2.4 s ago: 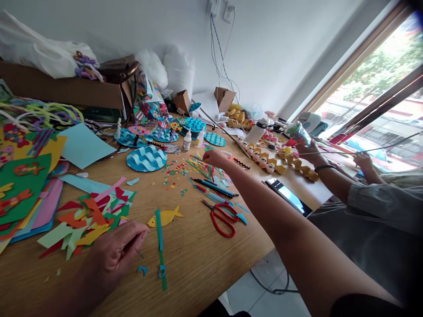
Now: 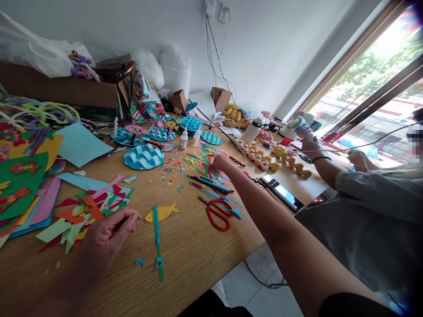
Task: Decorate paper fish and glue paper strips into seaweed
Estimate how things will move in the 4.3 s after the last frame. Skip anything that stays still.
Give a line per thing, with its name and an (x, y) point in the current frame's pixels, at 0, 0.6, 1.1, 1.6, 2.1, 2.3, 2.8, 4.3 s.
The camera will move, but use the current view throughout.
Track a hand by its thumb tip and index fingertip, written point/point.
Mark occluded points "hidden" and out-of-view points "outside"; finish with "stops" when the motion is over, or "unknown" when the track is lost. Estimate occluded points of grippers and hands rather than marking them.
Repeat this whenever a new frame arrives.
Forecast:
long green paper strip: hidden hidden hidden hidden hidden hidden (174, 224) (164, 222)
left hand: (136, 218)/(138, 221) (134, 214)/(137, 217) (135, 216)/(138, 219) (137, 217)/(139, 220) (137, 216)/(138, 220) (135, 213)/(136, 217) (162, 202)/(163, 208) (162, 202)/(159, 206)

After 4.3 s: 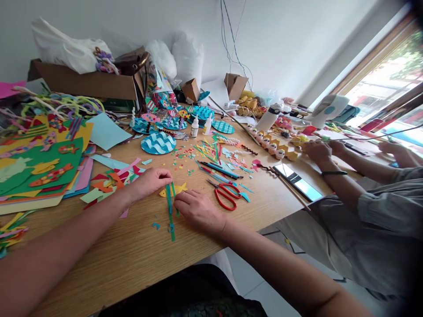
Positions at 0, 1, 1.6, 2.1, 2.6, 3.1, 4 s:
long green paper strip: (175, 197) (172, 210) stops

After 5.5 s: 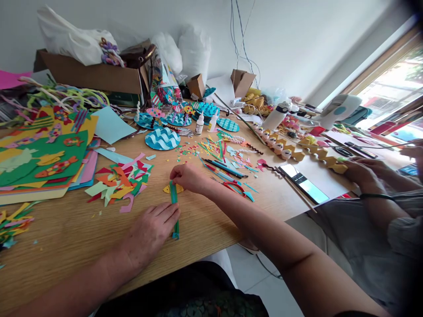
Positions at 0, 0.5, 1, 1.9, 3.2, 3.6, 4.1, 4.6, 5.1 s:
thin red paper strip: hidden hidden hidden hidden hidden (205, 173) (175, 192) (209, 166) hidden
left hand: (167, 219)/(180, 214) (166, 219)/(180, 212) (165, 220)/(180, 213) (176, 208)/(175, 213) (162, 190)/(165, 188) (168, 184)/(172, 187) (179, 190)/(180, 194) (162, 170)/(161, 169) (166, 189)/(166, 187)
right hand: (176, 183)/(171, 182) (174, 182)/(169, 181) (179, 172)/(175, 172) (227, 167)/(223, 168) unknown

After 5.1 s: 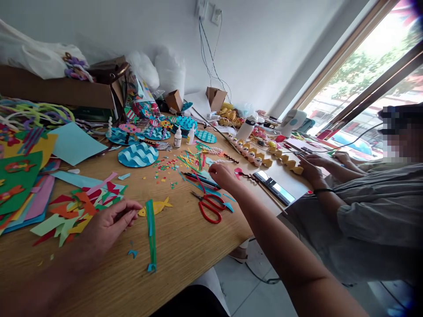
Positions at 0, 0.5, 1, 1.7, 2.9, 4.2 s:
left hand: (140, 213)/(141, 210) (137, 216)/(140, 213) (138, 216)/(141, 214) (139, 217)/(142, 215) (165, 184)/(160, 189) (168, 193)/(160, 202)
right hand: (213, 174)/(208, 175) (216, 171)/(214, 171) (195, 162)/(193, 163) (192, 159)/(193, 156) (175, 197)/(178, 203) (173, 210)/(165, 211)

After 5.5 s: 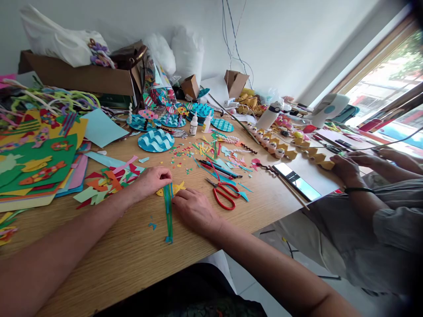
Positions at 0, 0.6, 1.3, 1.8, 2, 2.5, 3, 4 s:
left hand: (171, 180)/(170, 183) (171, 181)/(169, 183) (170, 181)/(169, 184) (169, 181)/(169, 184) (169, 181)/(170, 182) (168, 180)/(169, 183) (168, 178)/(169, 181) (163, 210)/(176, 207)
right hand: (174, 204)/(175, 207) (175, 206)/(174, 208) (176, 206)/(175, 208) (175, 207)/(174, 209) (173, 208)/(173, 210) (170, 215)/(173, 215) (184, 191)/(180, 196) (174, 181)/(167, 184)

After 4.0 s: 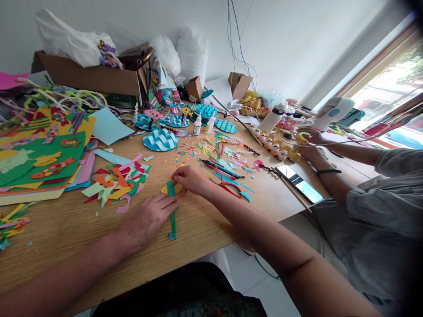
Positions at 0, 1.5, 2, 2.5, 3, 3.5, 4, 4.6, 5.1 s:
left hand: (166, 207)/(179, 205) (162, 213)/(178, 207) (158, 212)/(178, 209) (168, 212)/(187, 207) (153, 184)/(164, 182) (154, 184)/(164, 184) stops
right hand: (178, 179)/(170, 182) (173, 175)/(169, 180) (213, 152)/(208, 152) (214, 146)/(209, 145) (202, 144)/(203, 143) (203, 144)/(203, 143) (210, 138)/(206, 138) (223, 144)/(219, 143) (228, 146)/(224, 145)

